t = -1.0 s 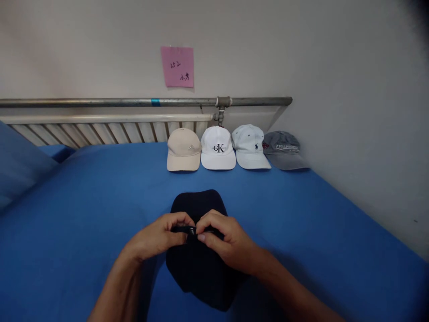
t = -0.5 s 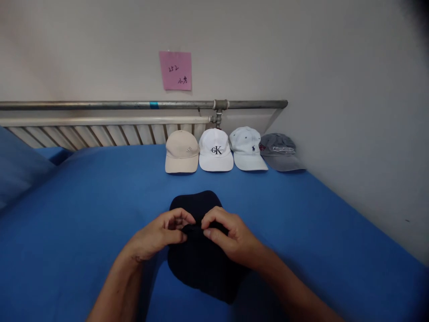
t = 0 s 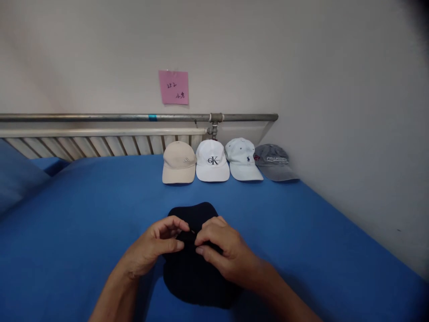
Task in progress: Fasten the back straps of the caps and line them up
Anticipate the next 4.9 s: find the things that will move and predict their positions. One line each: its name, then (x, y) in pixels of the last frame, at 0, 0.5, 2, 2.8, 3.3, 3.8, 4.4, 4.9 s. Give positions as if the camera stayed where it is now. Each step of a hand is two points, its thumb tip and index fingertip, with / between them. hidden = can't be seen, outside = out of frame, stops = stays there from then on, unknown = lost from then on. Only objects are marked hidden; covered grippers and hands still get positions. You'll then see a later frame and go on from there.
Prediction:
left hand: (184, 244)/(187, 230) (189, 241)/(185, 231) (195, 250)/(193, 234) (195, 246)/(193, 232) (193, 245)/(189, 230) (189, 247)/(186, 233) (188, 248)/(188, 235) (190, 254)/(189, 241)
right hand: (200, 247)/(198, 248) (200, 242)/(199, 243) (208, 249)/(200, 253) (205, 246)/(197, 243) (205, 233)/(203, 230) (207, 254)/(197, 234) (202, 249)/(201, 244) (199, 256)/(203, 250)

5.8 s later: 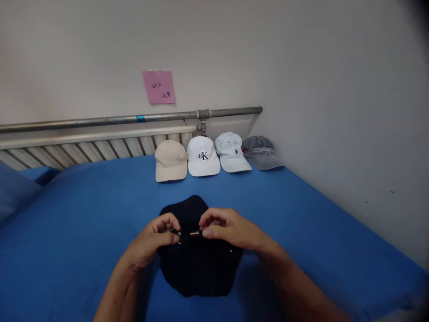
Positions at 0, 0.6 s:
black baseball cap: (197, 249) (204, 278)
left hand: (179, 238)/(177, 231) (185, 275)/(192, 270)
right hand: (202, 235)/(201, 230) (232, 272)/(227, 283)

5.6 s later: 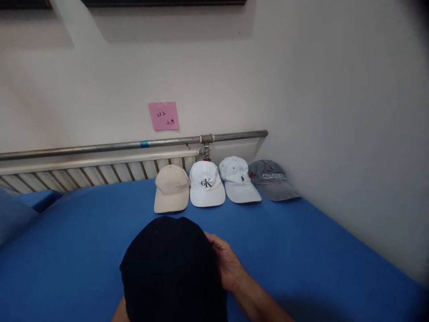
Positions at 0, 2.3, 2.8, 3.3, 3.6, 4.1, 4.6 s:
black baseball cap: (174, 273) hidden (157, 272) (172, 252) (180, 237) (176, 254) (187, 259)
right hand: (202, 234)/(199, 238) (190, 250)/(188, 243) (199, 251)/(195, 246) (205, 240)/(206, 236) (210, 235)/(210, 231) (211, 221)/(202, 224) (216, 220)/(209, 221)

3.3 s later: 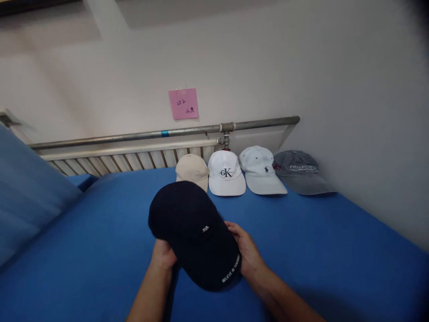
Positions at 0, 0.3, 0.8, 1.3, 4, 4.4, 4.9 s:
black baseball cap: (194, 234) (201, 222) (198, 237) (208, 242) (213, 253) (210, 258) (219, 241)
left hand: (174, 217)/(180, 211) (166, 216)/(173, 205) (174, 223)/(176, 218) (183, 228)/(184, 223) (187, 224)/(192, 224) (181, 218)/(186, 216) (188, 217)/(195, 223)
right hand: (226, 227)/(227, 224) (231, 223)/(231, 220) (233, 209)/(224, 211) (238, 209)/(231, 209) (245, 202)/(228, 208) (231, 216)/(227, 217) (242, 208)/(239, 205)

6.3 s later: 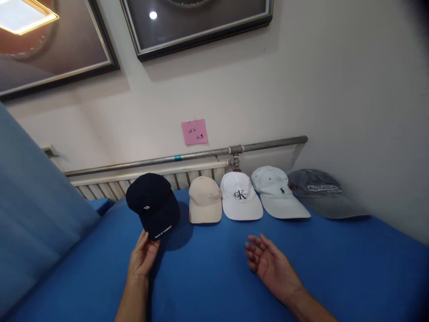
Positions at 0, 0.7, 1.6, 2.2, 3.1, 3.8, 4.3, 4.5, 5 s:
black baseball cap: (153, 205) (176, 199) (173, 202) stops
left hand: (150, 233)/(147, 224) (164, 214)/(163, 207) (172, 218)/(165, 214) (173, 219)/(165, 214) (180, 269)/(178, 258) outside/(179, 314) (210, 318)/(186, 268) (216, 290)/(190, 245) (215, 246)/(194, 219)
right hand: (256, 232)/(251, 237) (249, 238)/(243, 244) (239, 248)/(237, 250) (237, 249)/(236, 250) (250, 291)/(243, 284) outside outside/(308, 270) (303, 291)/(297, 242) (293, 242)/(290, 212)

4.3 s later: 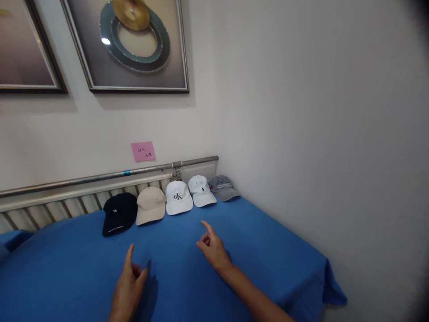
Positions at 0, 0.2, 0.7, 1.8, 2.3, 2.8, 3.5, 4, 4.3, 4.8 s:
gray baseball cap: (223, 188) (223, 188) (223, 188) (223, 188) (224, 188) (227, 187) (176, 253) (168, 247) (165, 241) (177, 237)
left hand: (145, 262)/(131, 244) (150, 245)/(134, 226) (154, 228)/(140, 215) unknown
right hand: (199, 241)/(200, 220) (193, 228)/(194, 207) (198, 212)/(197, 196) (230, 199)/(233, 198) (231, 193)/(229, 194) (230, 194)/(233, 197) (193, 213)/(194, 216) (186, 218)/(183, 215) (185, 233)/(183, 219) (195, 221)/(193, 215)

